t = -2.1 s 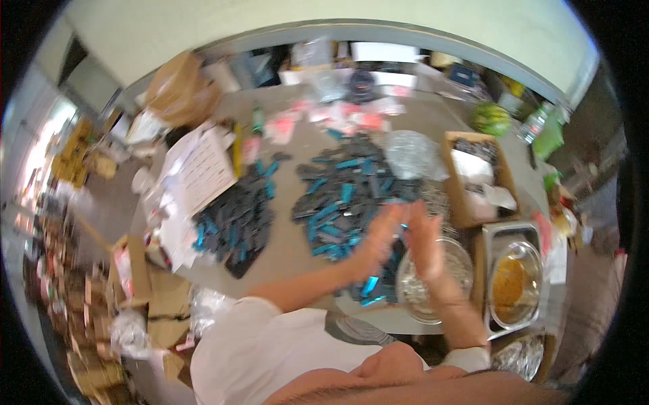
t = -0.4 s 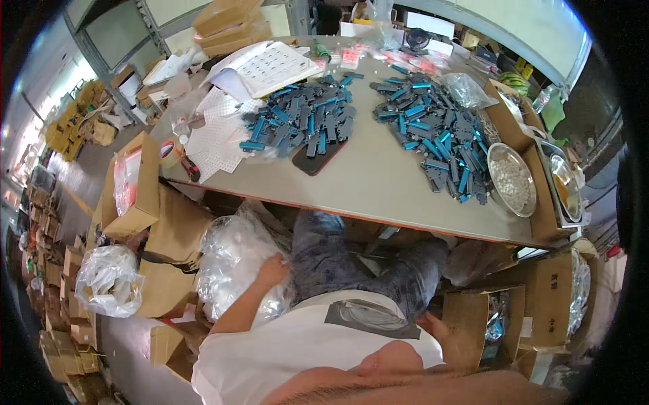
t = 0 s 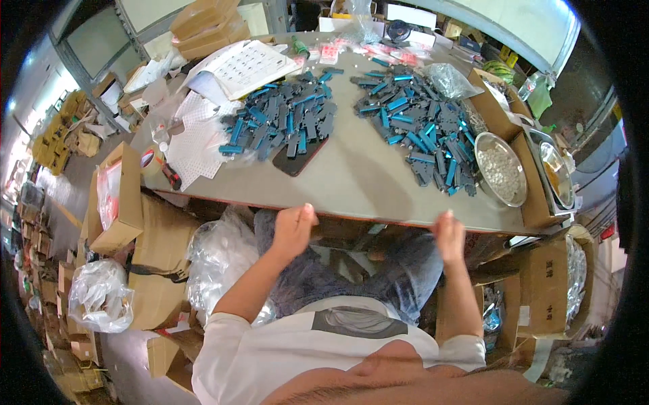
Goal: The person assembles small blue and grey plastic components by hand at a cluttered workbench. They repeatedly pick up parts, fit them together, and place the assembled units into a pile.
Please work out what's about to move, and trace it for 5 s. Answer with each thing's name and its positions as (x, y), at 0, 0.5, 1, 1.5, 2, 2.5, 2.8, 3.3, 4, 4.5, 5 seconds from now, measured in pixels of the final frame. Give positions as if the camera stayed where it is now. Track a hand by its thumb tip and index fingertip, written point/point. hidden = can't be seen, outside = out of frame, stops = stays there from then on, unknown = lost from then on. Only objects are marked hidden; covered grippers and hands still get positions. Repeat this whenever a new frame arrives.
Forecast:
blue and grey plastic housing: hidden (423, 158) (406, 143) (373, 132) (368, 131) (371, 124) hidden hidden hidden hidden hidden
flat grey plastic cover: hidden hidden (436, 165) (383, 135) (379, 134) (380, 133) hidden hidden hidden hidden hidden
blue and grey plastic housing: hidden hidden hidden hidden hidden hidden hidden (437, 125) (416, 116) (381, 129) (376, 126)
flat grey plastic cover: hidden hidden hidden hidden hidden hidden hidden hidden (400, 153) (373, 126) hidden
left hand: (312, 210)/(316, 219) (377, 145)/(375, 135) (399, 144)/(399, 139) (376, 140)/(375, 130) (373, 136)/(372, 129) (369, 127)/(368, 120) (330, 103)/(327, 98) (417, 174)/(423, 168) (401, 158)/(400, 148) (378, 129)/(380, 122) (372, 115)/(376, 116)
right hand: (443, 212)/(429, 226) (406, 185)/(411, 183) (428, 161)/(429, 160) (393, 128)/(392, 130) (390, 132)/(390, 132) (392, 129)/(391, 140) (420, 138)/(430, 133) (437, 132)/(440, 117) (418, 122)/(423, 121) (384, 137)/(389, 132) (381, 140)/(382, 142)

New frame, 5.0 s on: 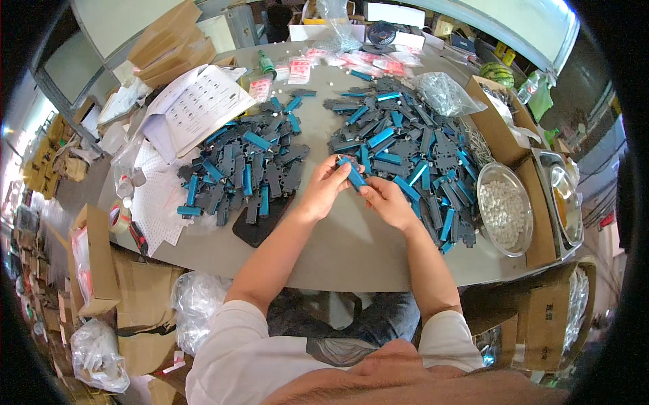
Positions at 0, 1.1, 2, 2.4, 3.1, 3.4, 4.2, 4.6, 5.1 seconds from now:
blue and grey plastic housing: hidden hidden hidden hidden (351, 186) (352, 178) (365, 195) (361, 190) (353, 175)
flat grey plastic cover: hidden hidden hidden hidden (403, 165) (401, 154) (364, 177) (365, 177) (353, 170)
left hand: (345, 162)/(352, 162) (343, 164)/(348, 155) (276, 146)/(271, 128) (355, 186)/(366, 171) (351, 187)/(354, 179) (356, 182)/(361, 166) (363, 188)/(368, 166) (364, 178)/(367, 166) (348, 167)/(355, 159)
right hand: (359, 191)/(361, 190) (365, 182)/(365, 178) (422, 177)/(433, 165) (401, 174)/(411, 158) (407, 174)/(411, 161) (400, 171)/(402, 166) (367, 184)/(375, 174) (365, 183)/(376, 179) (360, 184)/(367, 179)

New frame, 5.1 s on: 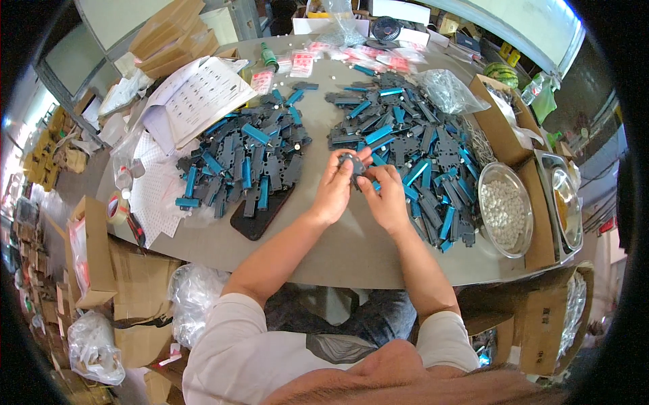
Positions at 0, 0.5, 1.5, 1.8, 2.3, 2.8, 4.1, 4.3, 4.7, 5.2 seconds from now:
grey plastic component: hidden hidden (415, 148) (357, 163) (358, 168) (358, 169) hidden hidden hidden hidden
blue and grey plastic housing: hidden hidden hidden hidden hidden hidden (344, 156) (354, 159) (365, 172) (362, 169)
flat grey plastic cover: hidden hidden hidden hidden hidden hidden (392, 159) (380, 166) (374, 172) (373, 171)
left hand: (349, 161)/(356, 154) (344, 157)/(352, 150) (380, 168)/(370, 165) (354, 170)/(356, 150) (353, 161)/(359, 155) (350, 160)/(360, 159) (353, 158)/(351, 153) (355, 164)/(354, 155) (360, 166)/(367, 163) (360, 171)/(364, 164)
right hand: (361, 179)/(368, 174) (358, 180)/(363, 184) (408, 160)/(422, 146) (366, 175)/(364, 178) (364, 177)/(370, 181) (360, 175)/(365, 180) (388, 164)/(388, 159) (387, 167)/(387, 159) (382, 169)/(384, 166) (384, 163)/(388, 175)

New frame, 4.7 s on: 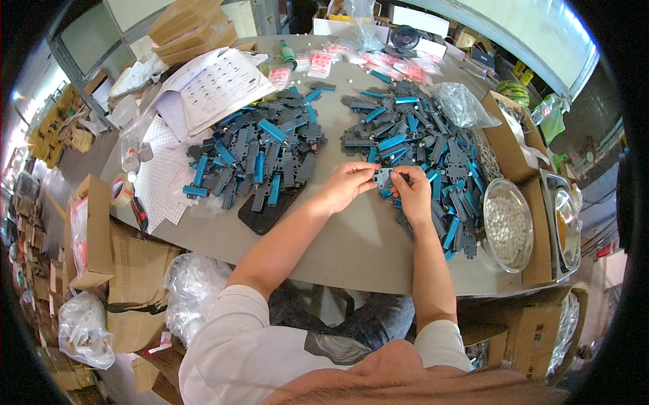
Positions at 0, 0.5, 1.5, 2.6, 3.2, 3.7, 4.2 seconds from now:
blue and grey plastic housing: (376, 176) (375, 173) (270, 139) stops
left hand: (371, 170)/(378, 168) (372, 175)/(375, 169) (352, 156)/(350, 141) (377, 174)/(375, 157) (370, 162)/(371, 154) (369, 158)/(378, 154) (320, 122)/(322, 120)
right hand: (393, 175)/(394, 172) (396, 169)/(398, 182) (396, 184)/(402, 163) (386, 182)/(383, 163) (374, 187)/(371, 166) (380, 178)/(379, 185) (400, 184)/(415, 169)

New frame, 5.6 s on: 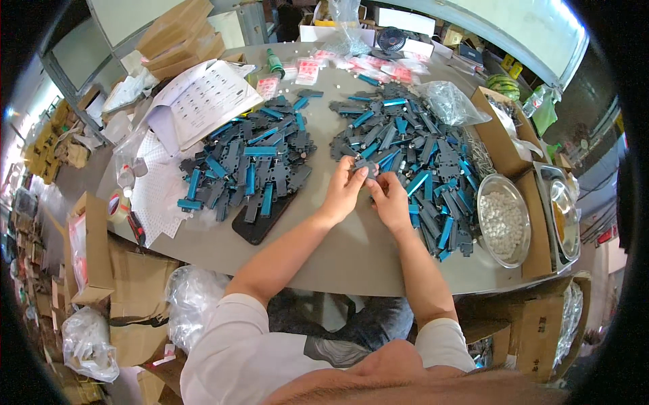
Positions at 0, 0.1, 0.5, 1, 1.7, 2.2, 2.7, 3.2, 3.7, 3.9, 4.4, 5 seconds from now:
grey plastic component: (366, 169) (364, 168) (332, 152) hidden hidden hidden hidden hidden hidden hidden hidden hidden
blue and grey plastic housing: hidden hidden hidden hidden hidden (437, 161) (369, 179) (362, 183) (370, 184) (347, 154) hidden hidden
blue and grey plastic housing: hidden hidden hidden hidden (325, 140) (325, 140) (325, 140) (325, 140) (325, 140) (325, 140) (326, 150) (326, 161)
flat grey plastic cover: hidden hidden hidden hidden hidden hidden (345, 165) (345, 165) (345, 165) (348, 168) (353, 176) (352, 187)
left hand: (365, 171)/(365, 163) (362, 168)/(363, 163) (322, 142)/(328, 144) (337, 154)/(340, 136) (348, 176)/(335, 160) (351, 180)/(340, 163) (353, 171)/(363, 174) (361, 187)/(372, 179) (364, 193)/(371, 186) (337, 165)/(337, 152) (324, 144)/(325, 143) (332, 167)/(330, 155)
right hand: (369, 181)/(376, 187) (369, 181)/(376, 188) (386, 177)/(390, 178) (383, 174)/(377, 154) (405, 170)/(409, 164) (429, 156)/(437, 150) (375, 175)/(376, 162) (367, 182)/(368, 166) (375, 181)/(373, 172) (379, 171)/(381, 162) (358, 189)/(359, 186) (368, 189)/(363, 181)

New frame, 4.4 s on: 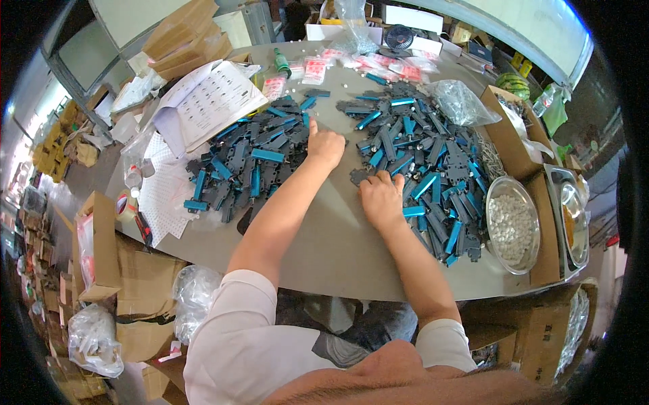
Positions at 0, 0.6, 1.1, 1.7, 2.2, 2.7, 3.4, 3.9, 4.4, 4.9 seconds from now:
blue and grey plastic housing: (332, 151) (332, 162) (356, 171) (349, 175) (345, 163) (308, 144) hidden hidden hidden hidden
blue and grey plastic housing: hidden hidden hidden hidden hidden hidden hidden hidden (386, 191) (336, 158)
left hand: (330, 144)/(332, 143) (339, 168)/(337, 156) (359, 181)/(354, 161) (340, 162)/(349, 162) (348, 163)/(348, 163) (309, 129)/(309, 128) (341, 178)/(340, 165) (374, 213)/(376, 199) (377, 199)/(375, 188) (349, 166)/(344, 155)
right hand: (365, 190)/(365, 188) (375, 191)/(370, 182) (377, 182)/(373, 167) (362, 191)/(356, 165) (361, 186)/(368, 184) (348, 175)/(347, 168) (374, 207)/(374, 208) (503, 198)/(503, 191) (412, 187)/(409, 181) (374, 136)/(370, 132)

